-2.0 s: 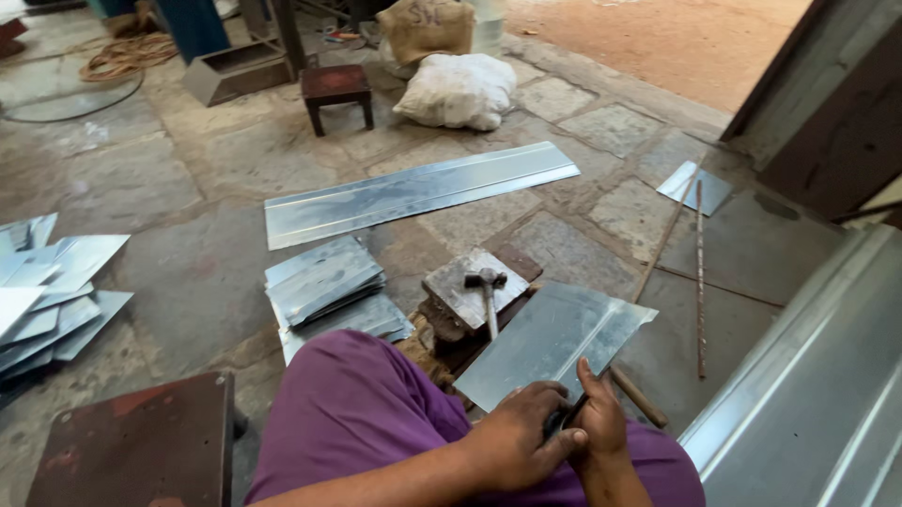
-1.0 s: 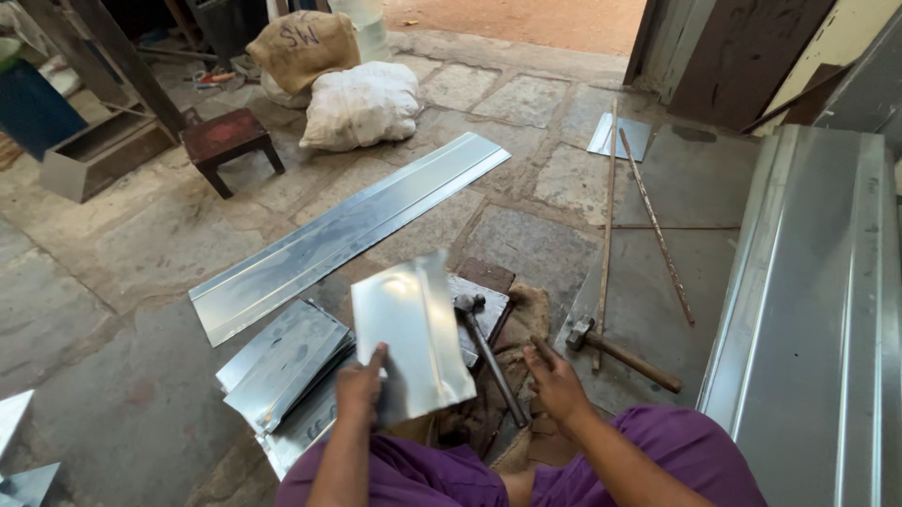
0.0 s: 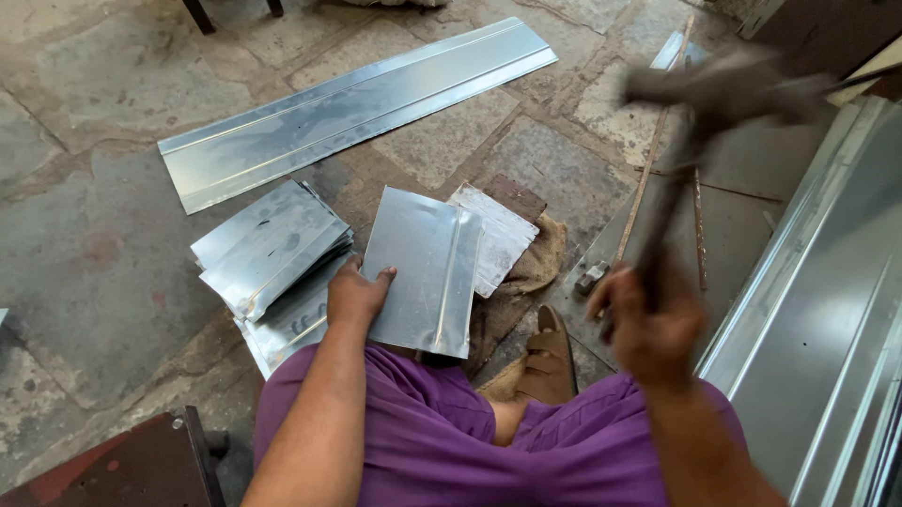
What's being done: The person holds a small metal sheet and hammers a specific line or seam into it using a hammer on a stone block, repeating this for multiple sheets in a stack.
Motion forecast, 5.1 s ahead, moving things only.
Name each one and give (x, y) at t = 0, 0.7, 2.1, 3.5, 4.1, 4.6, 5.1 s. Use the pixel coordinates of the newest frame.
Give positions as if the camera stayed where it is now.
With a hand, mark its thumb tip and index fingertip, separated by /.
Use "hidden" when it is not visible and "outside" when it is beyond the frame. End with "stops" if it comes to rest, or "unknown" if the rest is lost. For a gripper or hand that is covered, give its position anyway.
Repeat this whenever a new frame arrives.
small rectangular metal sheet with a seam: (420, 272) (422, 266) (428, 256) (428, 250) stops
ball-peen hammer with dark handle: (679, 176) (550, 165) (664, 99) (689, 101) (589, 166) (520, 265) (720, 233)
left hand: (392, 268)/(360, 255) (393, 264)/(364, 241) stops
right hand: (622, 279)/(626, 245) (565, 214)/(584, 174) (644, 155)/(657, 137) (680, 175)/(668, 189) (610, 227)/(623, 210) (528, 301)/(535, 282) (643, 279)/(645, 264)

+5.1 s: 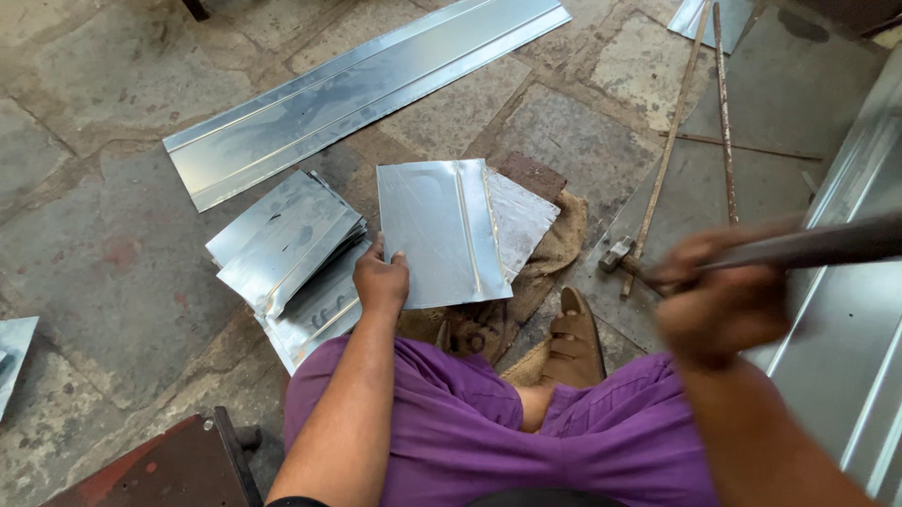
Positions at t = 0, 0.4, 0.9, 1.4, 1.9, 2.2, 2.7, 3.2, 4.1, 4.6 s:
small rectangular metal sheet with a seam: (441, 234) (435, 231) (437, 230) (434, 228) (437, 232) (432, 231) (443, 242) (463, 228) (449, 244) (451, 256)
ball-peen hammer with dark handle: (803, 249) (602, 158) (547, 264) (811, 273) (623, 259) (559, 288) (574, 307) (595, 311) (603, 311) (800, 181)
left hand: (399, 252)/(377, 234) (395, 254)/(374, 235) (395, 255)/(375, 237) (393, 250)/(371, 234) (392, 252)/(373, 235) (389, 252)/(369, 236) (406, 259)/(387, 250) (433, 228)/(429, 230) (412, 264)/(395, 260) (439, 299)/(381, 253)
right hand: (680, 270)/(681, 252) (628, 225)/(642, 192) (560, 305)/(567, 281) (670, 293)/(688, 262) (608, 309)/(623, 272) (571, 323)/(576, 297) (574, 320)/(568, 320) (586, 309)/(593, 322) (592, 309)/(599, 322) (718, 250)/(737, 233)

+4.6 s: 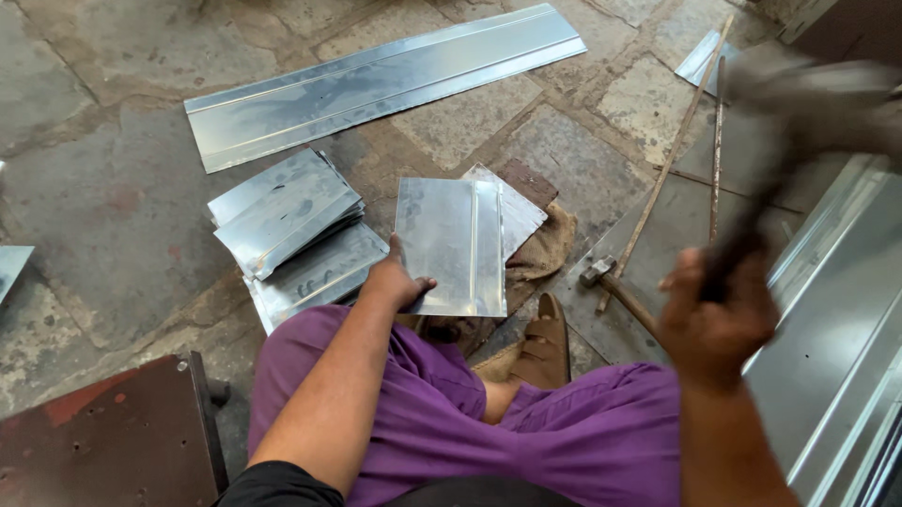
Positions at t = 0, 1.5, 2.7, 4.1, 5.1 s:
ball-peen hammer with dark handle: (761, 197) (586, 184) (758, 145) (702, 123) (538, 230)
right hand: (686, 251)/(705, 238) (563, 226)/(574, 206) (699, 168)/(713, 151) (641, 186)/(681, 149) (543, 257)/(555, 221)

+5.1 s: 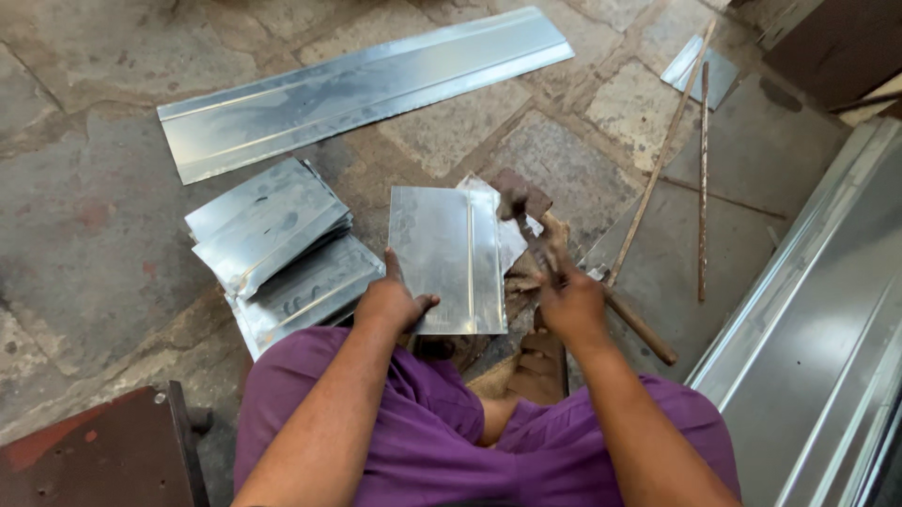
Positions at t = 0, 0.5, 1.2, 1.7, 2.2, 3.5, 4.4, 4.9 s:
small rectangular metal sheet with a seam: (445, 259) (446, 252) (448, 255) (446, 253) (446, 248) (442, 243) (444, 238) (444, 232)
ball-peen hammer with dark handle: (536, 244) (630, 234) (578, 248) (773, 185) (617, 174) (572, 217) (746, 202) (620, 194)
left hand: (438, 298)/(381, 243) (439, 295)/(381, 240) (440, 295)/(384, 244) (439, 291)/(382, 241) (438, 287)/(381, 240) (430, 268)/(376, 233) (428, 263)/(375, 240) (424, 261)/(373, 238)
right hand: (541, 272)/(552, 234) (592, 254)/(589, 262) (560, 268)/(562, 273) (694, 230)/(687, 220) (606, 226)/(618, 205) (573, 254)/(592, 229) (672, 254)/(689, 221) (609, 246)/(619, 224)

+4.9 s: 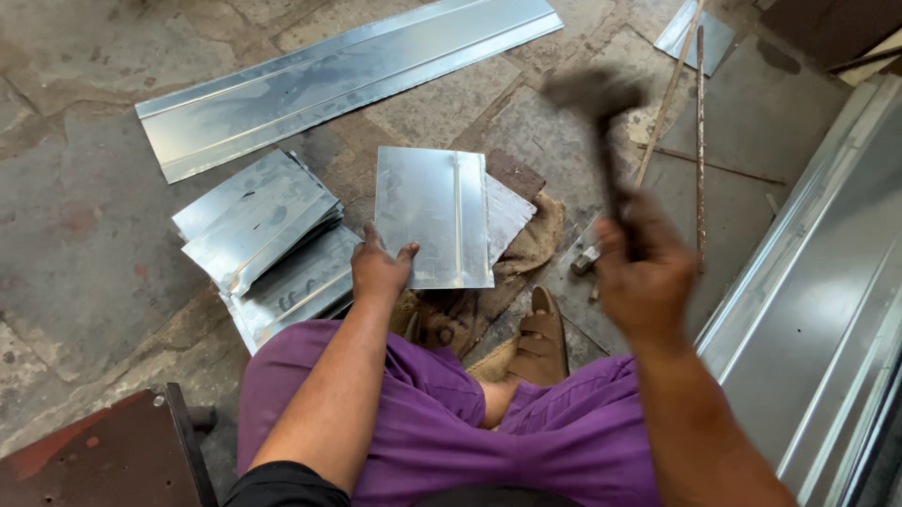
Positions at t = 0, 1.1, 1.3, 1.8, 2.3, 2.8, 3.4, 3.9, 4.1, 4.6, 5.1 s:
ball-peen hammer with dark handle: (610, 169) (520, 262) (585, 190) (523, 255) (628, 233) (695, 169) (647, 173) (532, 254) (649, 199) (532, 271) (533, 274)
right hand: (600, 225)/(610, 200) (528, 287)/(532, 265) (582, 246)/(591, 221) (527, 289)/(539, 268) (588, 268)/(584, 274) (640, 254)/(657, 218) (622, 246)/(627, 218) (542, 294)/(549, 270) (615, 272)/(620, 250) (545, 314)/(553, 286) (537, 311)/(543, 287)

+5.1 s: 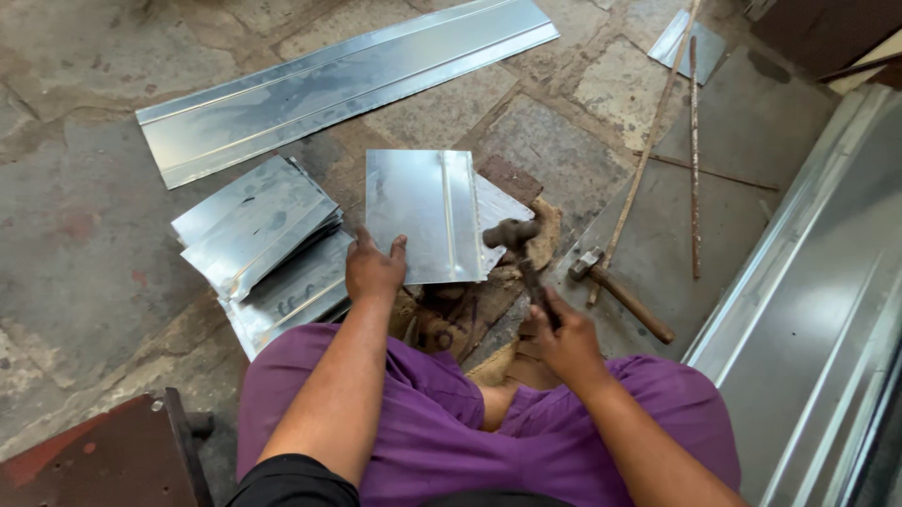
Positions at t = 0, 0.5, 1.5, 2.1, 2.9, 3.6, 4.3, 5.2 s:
small rectangular metal sheet with a seam: (423, 217) (447, 268) (438, 255) (441, 250) (445, 239) (451, 229) (456, 224) (453, 215)
ball-peen hammer with dark handle: (530, 276) (570, 253) (598, 157) (538, 208) (660, 125) (691, 124) (703, 132) (543, 235)
left hand: (404, 238)/(356, 225) (402, 250)/(376, 245) (381, 228)/(368, 249) (383, 228)/(368, 246) (395, 229)/(378, 240) (391, 228)/(387, 237) (396, 231)/(396, 236) (394, 229)/(394, 237)
right hand: (534, 312)/(540, 289) (571, 286)/(575, 271) (595, 214)/(604, 192) (547, 241)/(559, 219) (643, 196)/(633, 194) (659, 203)/(653, 179) (657, 215)/(652, 186) (538, 259)/(542, 258)

